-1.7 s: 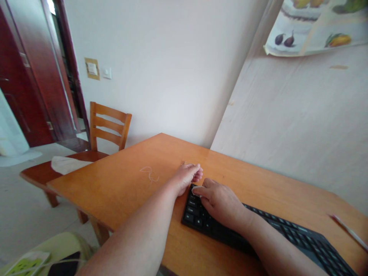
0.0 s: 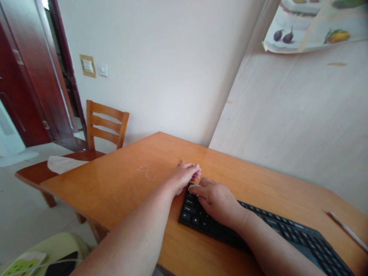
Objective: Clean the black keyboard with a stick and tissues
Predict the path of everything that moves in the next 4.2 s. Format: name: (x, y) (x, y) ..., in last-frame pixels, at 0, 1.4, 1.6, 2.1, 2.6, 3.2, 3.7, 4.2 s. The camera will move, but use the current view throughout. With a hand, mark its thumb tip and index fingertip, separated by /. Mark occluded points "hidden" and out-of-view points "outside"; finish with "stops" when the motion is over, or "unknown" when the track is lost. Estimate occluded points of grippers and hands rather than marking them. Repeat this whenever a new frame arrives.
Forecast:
white tissue: (192, 189) (197, 190) (198, 190) (197, 189) (203, 194) stops
right hand: (201, 195)/(191, 194) (205, 196)/(201, 200) (205, 196)/(200, 199) (206, 196)/(199, 198) (210, 199)/(207, 204) stops

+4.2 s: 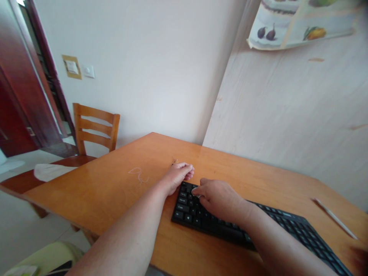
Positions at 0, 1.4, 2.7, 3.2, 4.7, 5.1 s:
white tissue: (196, 192) (202, 195) (207, 195) (206, 195) (212, 196) (219, 201)
right hand: (203, 197)/(200, 202) (208, 196)/(203, 201) (213, 196)/(208, 200) (212, 199)/(210, 203) (219, 200)/(215, 204) (226, 203)/(217, 202)

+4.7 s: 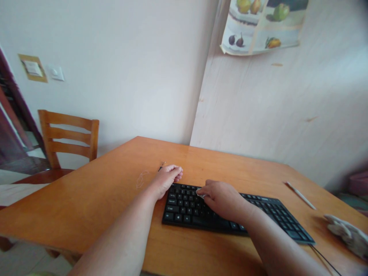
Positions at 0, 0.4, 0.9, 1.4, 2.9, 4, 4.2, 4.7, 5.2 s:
white tissue: (201, 193) (207, 197) (207, 195) (213, 190) (219, 195) (227, 190) (228, 191) (231, 200) (224, 198)
right hand: (207, 196)/(204, 201) (213, 198)/(206, 199) (213, 197)/(205, 198) (217, 192)/(209, 193) (221, 196)/(216, 198) (226, 188)/(221, 189) (227, 189)/(221, 190) (235, 202)/(225, 201) (233, 202)/(224, 203)

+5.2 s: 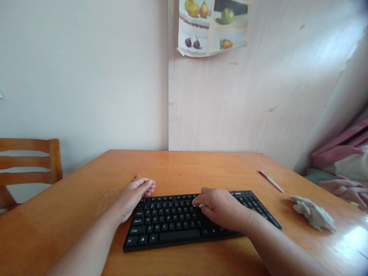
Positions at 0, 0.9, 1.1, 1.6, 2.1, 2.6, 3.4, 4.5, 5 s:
white tissue: (198, 204) (213, 198) (212, 201) (224, 197) (218, 203) (223, 201) (229, 200) stops
right hand: (206, 207)/(198, 210) (217, 199)/(208, 200) (217, 202)/(209, 203) (222, 196)/(216, 198) (224, 202)/(221, 209) (225, 202)/(221, 208) (230, 198)/(224, 200) (237, 203)/(228, 206) (236, 203)/(226, 205)

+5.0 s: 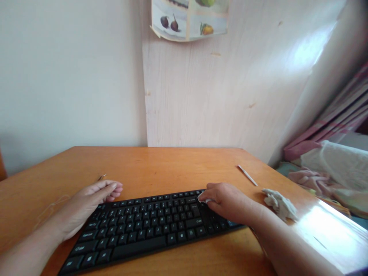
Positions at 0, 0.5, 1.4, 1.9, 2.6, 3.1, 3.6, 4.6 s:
white tissue: (204, 200) (210, 200) (209, 197) (215, 198) (218, 194) (224, 198) (221, 197) (225, 194)
right hand: (211, 202)/(201, 205) (215, 202)/(207, 204) (214, 199)/(205, 199) (218, 199)/(210, 200) (220, 194)/(213, 195) (225, 197)/(218, 200) (222, 196)/(216, 198) (226, 193)/(221, 194)

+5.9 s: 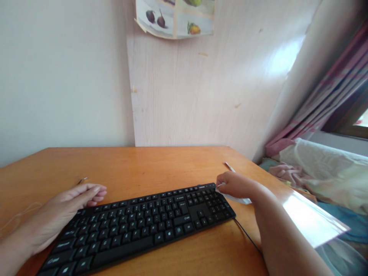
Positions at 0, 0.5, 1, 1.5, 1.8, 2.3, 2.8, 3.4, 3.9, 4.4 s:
white tissue: (222, 189) (219, 192) (215, 192) (210, 197) (206, 198) (204, 198) (199, 199) (195, 201) (188, 204) (189, 211)
right hand: (221, 189)/(219, 191) (220, 193)/(216, 195) (216, 193)/(212, 195) (211, 196)/(206, 199) (208, 199)/(202, 201) (207, 198)/(202, 201) (204, 200)/(198, 203) (199, 204)/(192, 205) (192, 208)/(183, 209) (193, 213)/(186, 218)

